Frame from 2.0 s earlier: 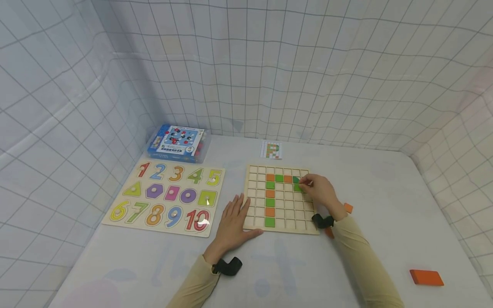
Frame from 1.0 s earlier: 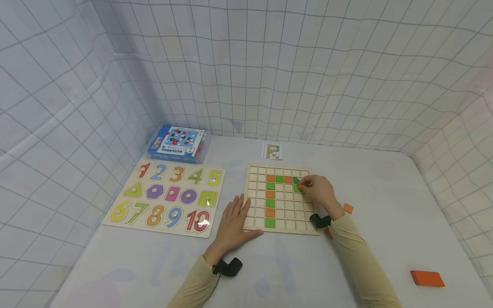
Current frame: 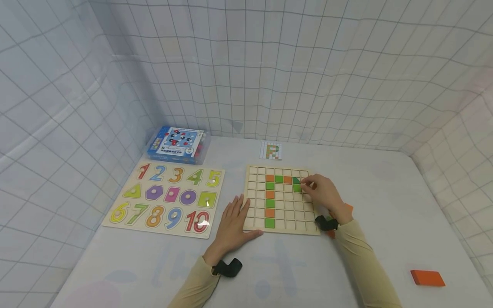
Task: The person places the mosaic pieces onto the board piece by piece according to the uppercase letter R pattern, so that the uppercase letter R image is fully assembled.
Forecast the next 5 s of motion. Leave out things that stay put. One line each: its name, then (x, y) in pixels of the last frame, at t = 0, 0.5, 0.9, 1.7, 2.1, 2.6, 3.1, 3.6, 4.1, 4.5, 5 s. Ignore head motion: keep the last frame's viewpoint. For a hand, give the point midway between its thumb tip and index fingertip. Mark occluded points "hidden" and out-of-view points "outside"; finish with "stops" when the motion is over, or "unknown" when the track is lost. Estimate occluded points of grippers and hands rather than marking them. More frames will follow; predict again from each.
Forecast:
dark green quarter-circle tile: hidden (331, 207) (331, 207) (331, 207) (331, 204) (330, 204) (325, 203) (314, 196) (301, 195) stops
right hand: (293, 185) (309, 178) (321, 187) (323, 203) (324, 208) (323, 208) (317, 204) (308, 198) (294, 198) (294, 198) (290, 196)

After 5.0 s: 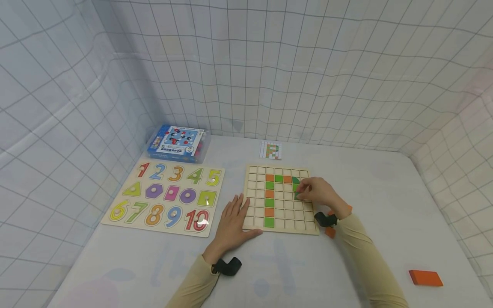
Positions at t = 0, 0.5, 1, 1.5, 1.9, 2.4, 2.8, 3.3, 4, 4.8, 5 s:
orange square tile: (350, 208) (350, 208) (350, 208) (350, 208) (350, 208) (350, 208) (350, 208) (347, 208) (347, 208) (343, 205) (332, 199)
right hand: (289, 195) (287, 195) (288, 196) (291, 193) (307, 186) (330, 189) (337, 197) (337, 205) (337, 210) (334, 206) (325, 201)

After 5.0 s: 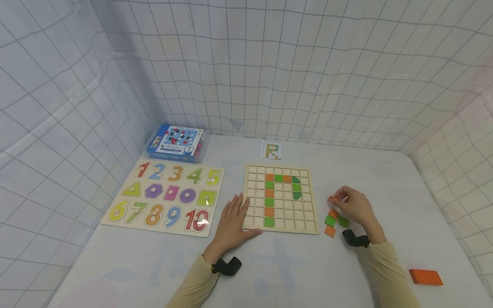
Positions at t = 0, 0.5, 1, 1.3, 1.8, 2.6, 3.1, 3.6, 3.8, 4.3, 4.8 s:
orange square tile: (332, 198) (298, 193) (288, 194) stops
right hand: (325, 200) (291, 194) (280, 193) (280, 194) (280, 195) (314, 194) (330, 206) (333, 216) (333, 218) (334, 221) (335, 222)

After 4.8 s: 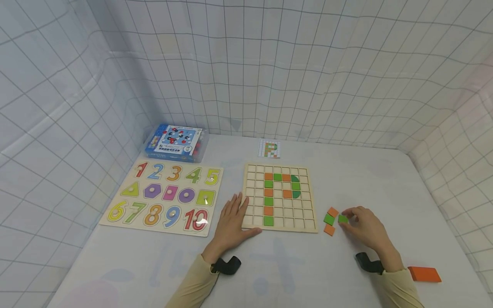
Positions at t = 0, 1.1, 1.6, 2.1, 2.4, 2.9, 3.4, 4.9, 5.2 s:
green square tile: (343, 219) (330, 206) (294, 194) (278, 193) stops
right hand: (334, 221) (322, 207) (287, 195) (271, 193) (270, 192) (270, 192) (276, 188) (323, 202) (322, 205)

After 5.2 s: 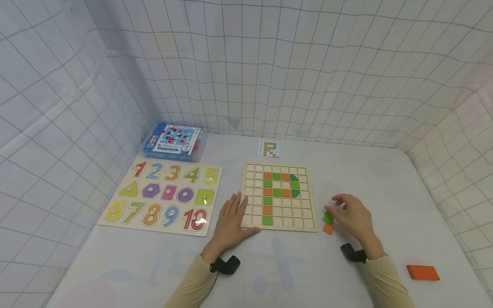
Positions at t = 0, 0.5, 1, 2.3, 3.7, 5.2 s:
orange square tile: (332, 210) (332, 209) (332, 210) (311, 200) (278, 201) (277, 202)
right hand: (321, 205) (322, 210) (323, 211) (303, 202) (270, 200) (311, 193)

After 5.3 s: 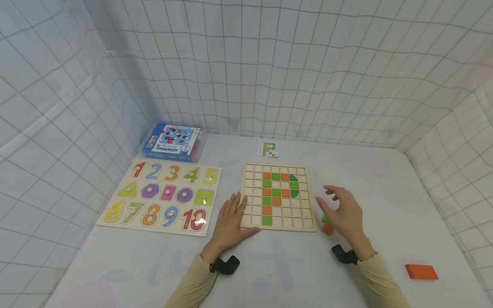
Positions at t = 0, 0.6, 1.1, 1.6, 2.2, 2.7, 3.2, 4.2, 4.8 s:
green square tile: (325, 220) (325, 220) (327, 219) (327, 217) (327, 217) (327, 217) (311, 210) (286, 211) (286, 212)
right hand: (312, 194) (318, 205) (318, 213) (318, 219) (317, 219) (317, 219) (303, 212) (280, 210) (280, 211)

